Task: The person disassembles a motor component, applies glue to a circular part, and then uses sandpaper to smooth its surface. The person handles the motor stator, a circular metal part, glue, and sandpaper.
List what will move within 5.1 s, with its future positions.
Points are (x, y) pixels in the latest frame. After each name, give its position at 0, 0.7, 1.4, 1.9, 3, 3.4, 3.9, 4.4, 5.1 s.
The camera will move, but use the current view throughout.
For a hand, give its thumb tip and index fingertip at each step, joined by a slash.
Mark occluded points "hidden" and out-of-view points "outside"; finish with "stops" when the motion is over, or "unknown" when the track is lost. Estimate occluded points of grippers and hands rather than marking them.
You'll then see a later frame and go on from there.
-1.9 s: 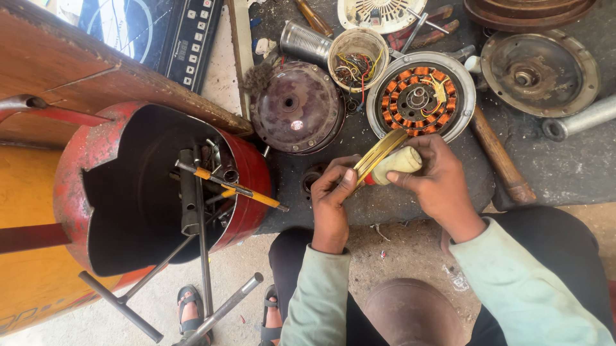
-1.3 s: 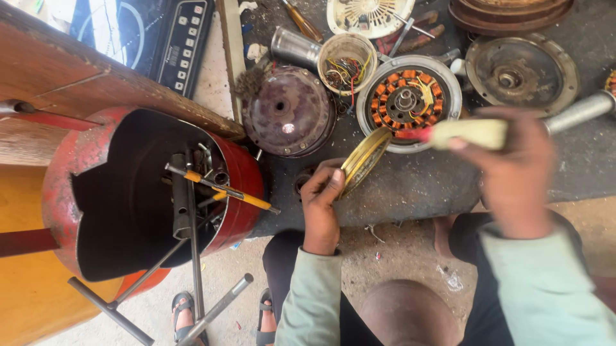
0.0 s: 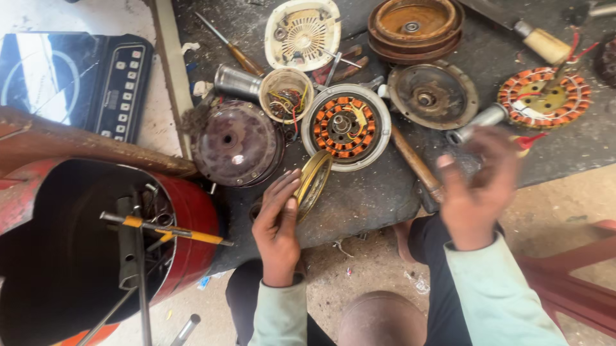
gold metal ring: (311, 185) (299, 172) (287, 173) (288, 172) (289, 174) (296, 171) (296, 173) (295, 187) (291, 191)
left hand: (296, 198)/(298, 180) (279, 184)/(285, 168) (269, 185)/(278, 172) (270, 184)/(279, 171) (271, 186)/(277, 174) (278, 182)/(284, 170) (280, 186)/(288, 174) (278, 199)/(285, 189) (277, 199)/(282, 191)
right hand: (443, 157)/(472, 141) (327, 210)/(310, 172) (329, 202)/(308, 169) (330, 206)/(306, 176) (328, 212)/(301, 181) (334, 210)/(309, 176) (322, 225)/(297, 193) (322, 235)/(299, 200) (321, 228)/(302, 190)

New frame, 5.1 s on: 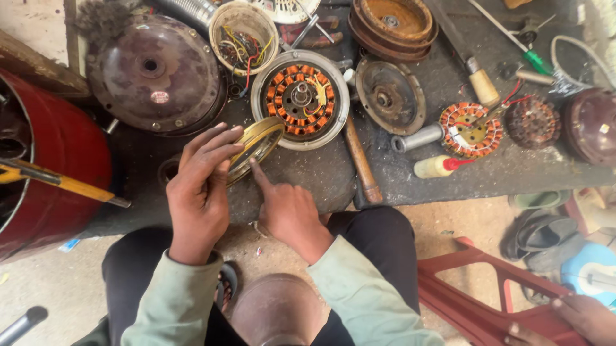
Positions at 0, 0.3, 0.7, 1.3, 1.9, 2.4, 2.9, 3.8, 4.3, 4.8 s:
gold metal ring: (254, 150) (263, 147) (265, 120) (249, 132) (238, 137) (220, 141) (221, 142) (218, 144) (224, 144) (212, 139)
left hand: (228, 157)/(240, 145) (235, 156)/(247, 143) (238, 131)/(250, 118) (212, 145)/(231, 130) (202, 149)/(219, 136) (185, 152)/(203, 140) (187, 152)/(204, 140) (183, 155)/(196, 141) (196, 158)/(209, 143) (188, 147)/(200, 136)
right hand: (269, 208)/(254, 155) (275, 206)/(262, 155) (277, 190)/(262, 139) (247, 214)/(215, 163) (240, 223)/(208, 172) (252, 210)/(233, 155) (264, 196)/(251, 137) (264, 200)/(246, 144) (272, 191)/(258, 132) (263, 185)/(251, 127)

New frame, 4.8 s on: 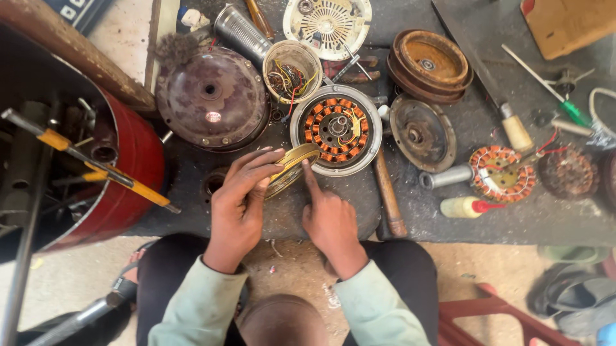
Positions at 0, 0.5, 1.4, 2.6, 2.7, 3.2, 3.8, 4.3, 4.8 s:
gold metal ring: (291, 169) (298, 166) (290, 170) (295, 176) (297, 176) (298, 176) (305, 182) (291, 174) (269, 193)
left hand: (270, 174)/(282, 166) (275, 173)/(287, 161) (269, 175)/(278, 165) (272, 177)/(283, 167) (271, 179)/(283, 168) (274, 181)/(285, 170) (280, 185)/(292, 175) (265, 179)/(277, 167) (256, 195)/(254, 161)
right hand: (312, 210)/(308, 158) (316, 204)/(314, 153) (301, 217)/(289, 171) (306, 224)/(294, 175) (306, 223)/(294, 174) (313, 221)/(315, 164) (286, 256)/(268, 218) (299, 224)/(286, 177) (291, 242)/(276, 195)

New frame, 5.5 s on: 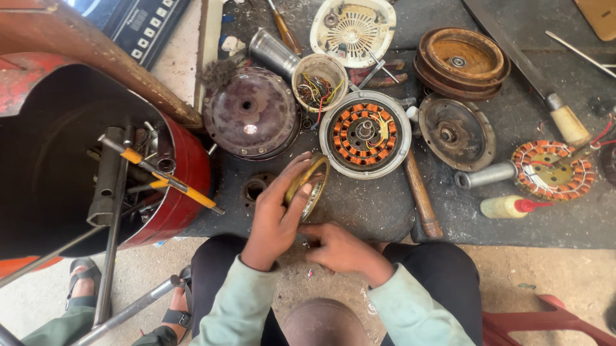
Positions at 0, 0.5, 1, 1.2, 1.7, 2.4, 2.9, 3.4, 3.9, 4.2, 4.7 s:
gold metal ring: (310, 187) (308, 178) (312, 186) (317, 187) (316, 186) (310, 188) (312, 189) (309, 194) (304, 186) (293, 193) (292, 198)
left hand: (309, 186)/(309, 160) (311, 184)/(316, 158) (318, 191)/(325, 166) (322, 193)/(328, 168) (321, 192)/(327, 168) (315, 195)/(322, 169) (314, 196)/(320, 169) (310, 200)/(314, 175) (302, 191)/(307, 169) (293, 197)/(298, 173) (291, 197)/(296, 173)
right hand: (311, 257)/(298, 235) (307, 233)/(294, 206) (308, 249)/(305, 239) (322, 240)/(309, 208) (306, 257)/(298, 246) (305, 247)/(294, 221) (336, 232)/(326, 189) (312, 250)/(308, 222) (313, 240)/(306, 202) (307, 245)/(300, 202) (322, 234)/(308, 188)

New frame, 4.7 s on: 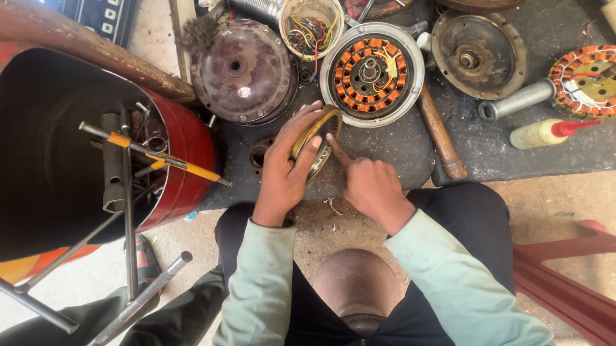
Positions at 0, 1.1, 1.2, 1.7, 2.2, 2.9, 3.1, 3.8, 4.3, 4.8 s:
gold metal ring: (319, 142) (313, 145) (315, 146) (312, 152) (310, 152) (313, 154) (311, 154) (311, 160) (313, 165) (315, 165)
left hand: (317, 141)/(319, 113) (314, 149)/(316, 121) (315, 148)/(317, 121) (307, 152)/(315, 126) (309, 155)/(315, 131) (308, 158)/(315, 133) (307, 159)/(314, 134) (313, 166)/(317, 139) (311, 178)/(306, 133) (319, 165)/(323, 134)
right hand: (354, 179)/(333, 133) (325, 206)/(311, 181) (347, 189)/(329, 154) (348, 200)/(329, 159) (334, 203)/(314, 162) (338, 203)/(325, 161) (320, 208)/(323, 192) (320, 234)/(308, 207) (309, 210)/(315, 212) (323, 225)/(305, 206)

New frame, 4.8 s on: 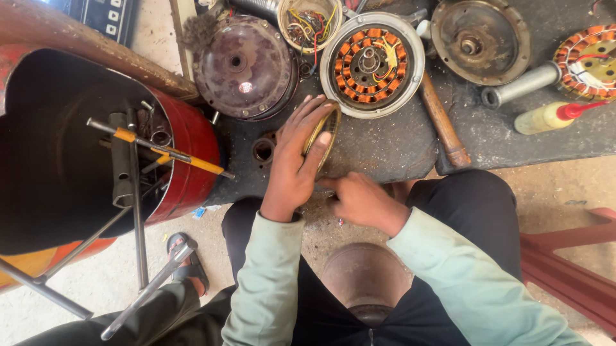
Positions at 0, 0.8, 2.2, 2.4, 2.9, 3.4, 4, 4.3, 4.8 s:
gold metal ring: (323, 136) (328, 140) (329, 153) (325, 157) (324, 161) (312, 161) (322, 158) (309, 156) (311, 143)
left hand: (328, 135)/(331, 106) (332, 144)/(338, 116) (333, 147)/(340, 128) (329, 149)/(337, 129) (328, 152)/(337, 135) (315, 152)/(324, 134) (322, 147)/(333, 131) (306, 139)/(318, 125) (307, 128)/(318, 114)
right hand: (332, 200)/(314, 184) (349, 186)/(348, 180) (353, 191)/(347, 167) (325, 230)/(304, 207) (324, 237)/(297, 211) (367, 172)/(326, 164) (326, 219)/(316, 173) (334, 228)/(311, 179) (334, 223)/(311, 185)

